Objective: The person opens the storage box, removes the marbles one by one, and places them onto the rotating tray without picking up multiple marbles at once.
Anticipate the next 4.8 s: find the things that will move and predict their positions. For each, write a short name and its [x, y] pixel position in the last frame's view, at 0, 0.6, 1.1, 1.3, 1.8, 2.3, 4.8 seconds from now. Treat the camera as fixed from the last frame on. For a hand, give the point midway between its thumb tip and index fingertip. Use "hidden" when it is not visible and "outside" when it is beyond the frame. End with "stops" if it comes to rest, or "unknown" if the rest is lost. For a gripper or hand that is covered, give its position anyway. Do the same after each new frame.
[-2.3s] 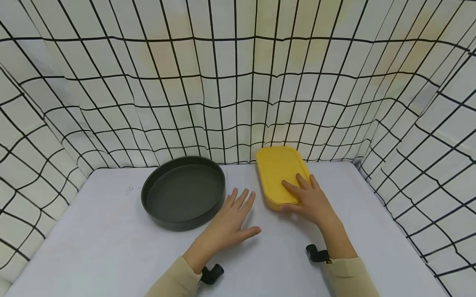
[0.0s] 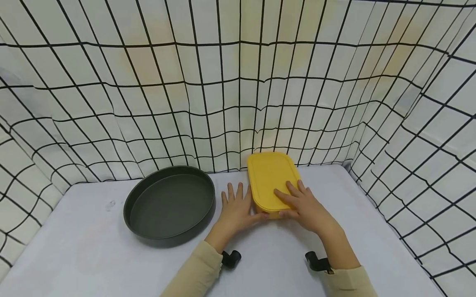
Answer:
yellow box lid: [274, 180] [275, 175] [279, 169] [280, 167] [287, 159] [312, 156] hidden
right hand: [267, 202] [267, 193] [276, 186] [280, 183] [296, 174] [324, 168] unknown

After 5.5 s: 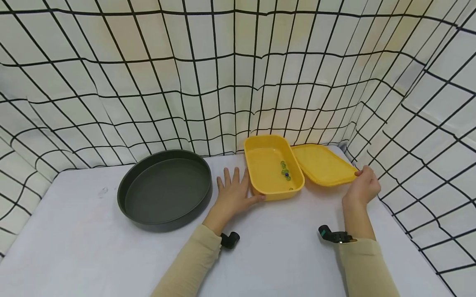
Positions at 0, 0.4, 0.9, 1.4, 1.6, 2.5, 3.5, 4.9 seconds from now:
yellow box lid: [324, 165] [320, 175] stops
right hand: [350, 169] [339, 162] [281, 155] [257, 171] [256, 175] [256, 183] [258, 185] [261, 176]

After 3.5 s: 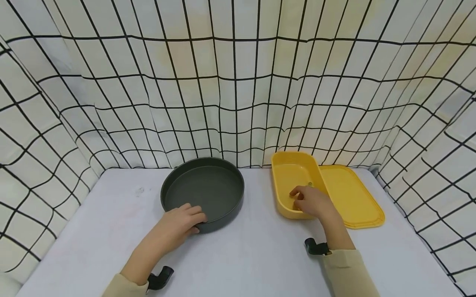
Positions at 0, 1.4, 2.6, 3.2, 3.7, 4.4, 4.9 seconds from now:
greenish glass marble: hidden hidden [280, 185] [242, 165] [226, 179] [218, 187] [216, 194]
left hand: [192, 227] [176, 217] stops
right hand: [283, 199] [287, 191] [271, 184] [239, 165] [222, 175] [212, 184] [209, 190]

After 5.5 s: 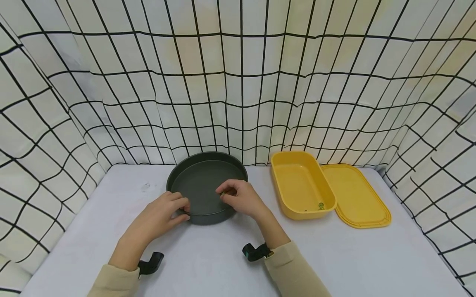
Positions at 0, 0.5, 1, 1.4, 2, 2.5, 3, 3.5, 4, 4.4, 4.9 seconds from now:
greenish glass marble: [222, 196] [182, 180] stops
right hand: [211, 194] [210, 199] [242, 183] [283, 179] [284, 190] [286, 195] [289, 197] [287, 202] [286, 206] [286, 206] [285, 199]

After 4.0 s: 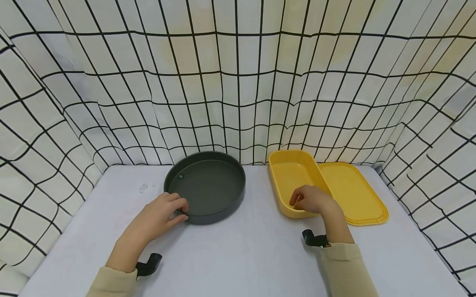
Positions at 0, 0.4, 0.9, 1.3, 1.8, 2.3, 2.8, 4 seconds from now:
blue glass marble: hidden hidden hidden hidden [284, 178] [279, 179] [275, 180] [265, 180]
right hand: [283, 205] [284, 205] [282, 198] [278, 186] [275, 176] [272, 175] [267, 177] [255, 177]

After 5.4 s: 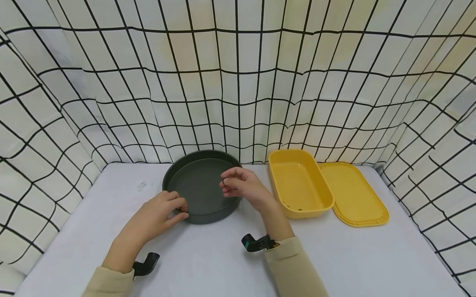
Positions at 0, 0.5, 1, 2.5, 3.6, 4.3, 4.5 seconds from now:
blue glass marble: [222, 184] [216, 190] hidden [186, 204] stops
right hand: [215, 179] [208, 187] [205, 192] [252, 181] [276, 182] [269, 192] [270, 193]

